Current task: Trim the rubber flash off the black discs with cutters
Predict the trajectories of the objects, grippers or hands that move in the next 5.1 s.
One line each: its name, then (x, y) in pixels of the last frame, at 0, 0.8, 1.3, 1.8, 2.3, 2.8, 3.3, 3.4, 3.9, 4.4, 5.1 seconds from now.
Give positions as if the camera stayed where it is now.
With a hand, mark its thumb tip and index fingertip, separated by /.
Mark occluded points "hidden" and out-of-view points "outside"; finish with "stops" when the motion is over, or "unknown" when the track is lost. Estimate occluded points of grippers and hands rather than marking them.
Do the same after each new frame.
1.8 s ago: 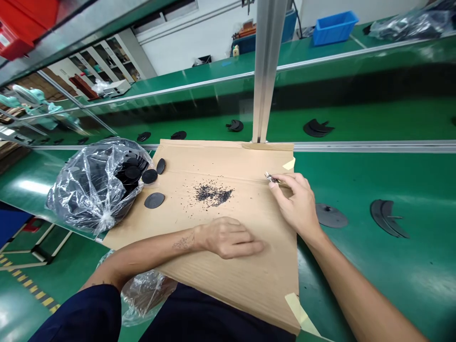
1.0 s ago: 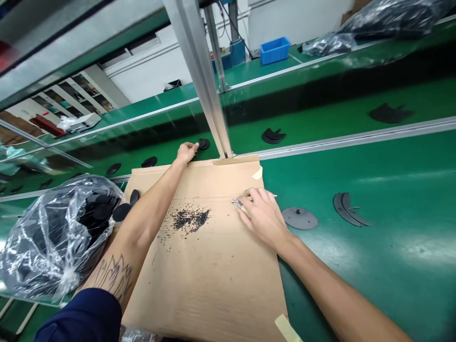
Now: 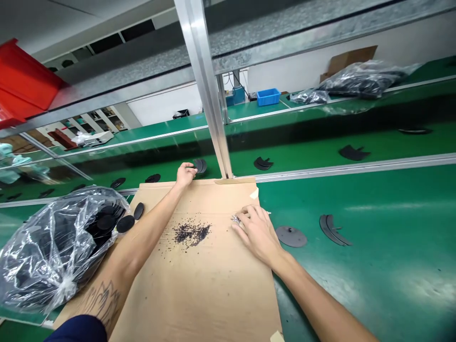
curved black rubber piece with stem: (199, 166) (199, 235) (195, 234) (191, 242) (200, 241) (208, 232) (209, 244) (208, 243) (200, 242) (187, 249) (190, 258)
black oval disc: (121, 248) (121, 248) (121, 248) (121, 248) (121, 248) (126, 245) (194, 235) (196, 239) (196, 240) (187, 249) (190, 259)
left hand: (199, 162)/(196, 163) (200, 231)/(204, 230) (198, 228)/(205, 232) (200, 235)/(211, 235) (201, 236)/(208, 233) (126, 247)/(126, 244) (204, 237)/(209, 230) (205, 242)/(210, 230) (203, 246)/(207, 228) (203, 255)/(208, 235) (201, 260)/(205, 255)
right hand: (234, 222)/(235, 219) (211, 231)/(207, 234) (208, 238)/(207, 239) (204, 252)/(202, 244) (202, 242)/(203, 237) (212, 227)/(211, 227) (207, 245)/(213, 247) (207, 244)/(212, 247) (205, 245)/(207, 248) (208, 251)/(196, 245) (207, 258)/(201, 262)

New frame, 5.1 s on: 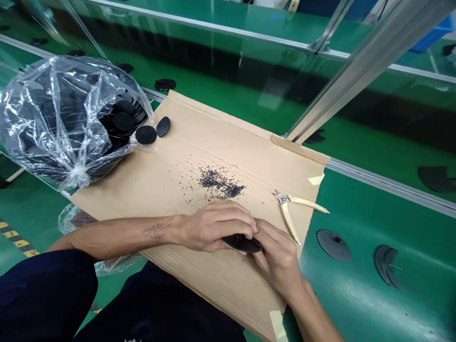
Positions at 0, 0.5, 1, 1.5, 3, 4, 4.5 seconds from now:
cutters with cream handles: (293, 206) (293, 206) (289, 203) (278, 227) (273, 231) (273, 229) (293, 223)
curved black rubber piece with stem: (243, 244) (244, 238) (235, 209) (233, 214) (236, 221) (243, 222) (245, 216)
black oval disc: (239, 240) (240, 235) (232, 205) (229, 211) (233, 218) (241, 219) (243, 213)
left hand: (250, 246)/(253, 239) (250, 249)/(257, 235) (246, 212)/(246, 203) (246, 222)/(247, 209) (247, 232)/(252, 215) (241, 219)/(242, 214) (236, 203)/(248, 204)
right hand: (244, 233)/(237, 234) (245, 234)/(240, 236) (282, 206)/(289, 195) (262, 227)/(268, 215) (260, 229)/(258, 219) (261, 223)/(261, 215) (275, 222)/(281, 205)

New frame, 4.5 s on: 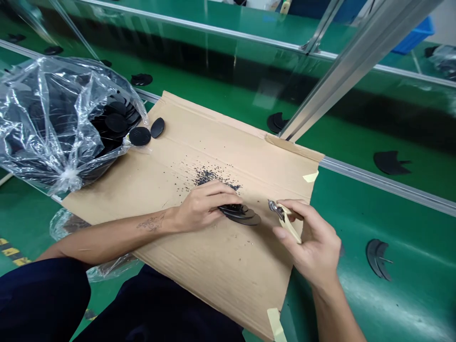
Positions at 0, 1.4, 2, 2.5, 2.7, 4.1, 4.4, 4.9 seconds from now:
cutters with cream handles: (287, 219) (272, 226) (273, 226) (273, 228) (272, 228) (267, 215) (276, 207) (271, 205)
curved black rubber piece with stem: (241, 215) (240, 222) (241, 222) (241, 223) (241, 225) (242, 215) (242, 146) (237, 106)
black oval disc: (237, 211) (237, 218) (238, 218) (238, 219) (238, 222) (241, 214) (239, 147) (237, 106)
left hand: (232, 202)/(243, 203) (235, 212)/(247, 209) (233, 210)/(247, 209) (234, 213)/(247, 211) (234, 214)/(246, 212) (239, 215)/(251, 211) (229, 129)/(232, 140) (232, 103)/(231, 97)
right hand: (270, 220)/(276, 203) (260, 221)/(264, 211) (264, 219)/(266, 211) (265, 222)/(265, 212) (265, 221)/(262, 213) (263, 213)/(263, 204) (270, 207)/(275, 200) (264, 212)/(271, 203)

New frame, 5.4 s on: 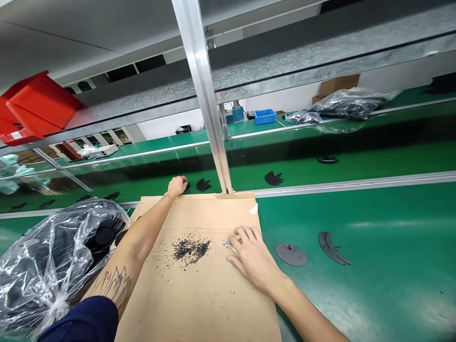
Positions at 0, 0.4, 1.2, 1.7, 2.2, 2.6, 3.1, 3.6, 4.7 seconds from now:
curved black rubber piece with stem: (185, 186) (165, 190) stops
black oval disc: (185, 186) (165, 190) stops
curved black rubber piece with stem: (203, 185) (199, 183) (217, 239) (213, 254) (213, 269) (207, 275) (201, 265) (202, 270) (195, 258)
black oval disc: (126, 222) (126, 222) (134, 219) (179, 236) (170, 250) (173, 254) (162, 250) (165, 253) (160, 245)
left hand: (191, 181)/(188, 178) (203, 174)/(201, 173) (140, 219)/(140, 216) (180, 231)/(188, 233) (200, 258)/(205, 246) (200, 261)/(205, 248) (198, 267)/(202, 247) (199, 267)/(203, 262) (201, 258)/(204, 247)
right hand: (228, 254)/(229, 241) (228, 248)/(228, 240) (219, 243)/(220, 245) (212, 251)/(217, 259) (205, 258)/(216, 271) (203, 268)/(214, 280) (205, 265)/(207, 274) (209, 267)/(203, 269) (229, 246)/(229, 231)

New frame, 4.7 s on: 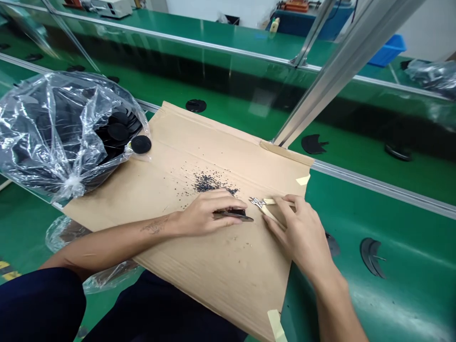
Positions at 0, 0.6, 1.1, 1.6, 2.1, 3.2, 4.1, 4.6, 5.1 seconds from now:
cutters with cream handles: (269, 208) (270, 222) (271, 224) (270, 223) (269, 214) (274, 218) (272, 225) (270, 219) (271, 214)
curved black rubber piece with stem: (234, 215) (233, 213) (235, 216) (240, 220) (234, 216) (240, 213) (245, 223) (244, 223) (238, 209)
black oval disc: (232, 212) (231, 210) (233, 214) (238, 218) (232, 214) (238, 210) (242, 221) (242, 221) (236, 207)
left hand: (241, 218)/(249, 209) (241, 219)/(248, 207) (242, 221)/(249, 210) (241, 222)/(250, 214) (240, 218)/(249, 204) (230, 207)/(243, 204) (234, 213)/(247, 212) (237, 220)/(253, 210) (236, 214)/(248, 199)
right hand: (267, 212)/(270, 197) (258, 224)/(260, 206) (261, 224)/(261, 211) (261, 226)/(261, 212) (261, 214)/(266, 201) (263, 219)/(266, 204) (264, 223)/(264, 213) (263, 218)/(262, 209) (261, 214)/(264, 201)

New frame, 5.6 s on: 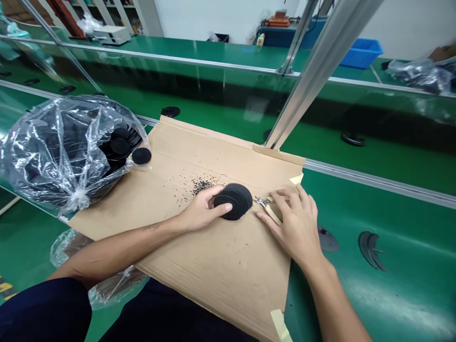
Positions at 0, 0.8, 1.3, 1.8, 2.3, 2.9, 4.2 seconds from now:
curved black rubber piece with stem: (234, 201) (249, 191) (239, 131) (229, 126) stops
black oval disc: (232, 201) (249, 191) (239, 131) (229, 126) stops
curved black rubber piece with stem: (267, 135) (267, 135) (268, 131) (268, 126) (255, 216) (258, 208) (245, 227)
black oval disc: (141, 156) (141, 156) (141, 156) (141, 156) (141, 156) (168, 159) (238, 218)
left hand: (232, 204)/(236, 194) (245, 182)/(247, 184) (249, 125)/(246, 124) (274, 127)/(270, 123) (241, 210)/(244, 205) (168, 158)/(171, 155) (237, 216)/(246, 206)
right hand: (258, 209)/(268, 194) (272, 207)/(265, 205) (268, 211)/(267, 215) (272, 208)/(272, 207) (250, 216)/(243, 220) (259, 208)/(253, 214) (244, 219)/(246, 233)

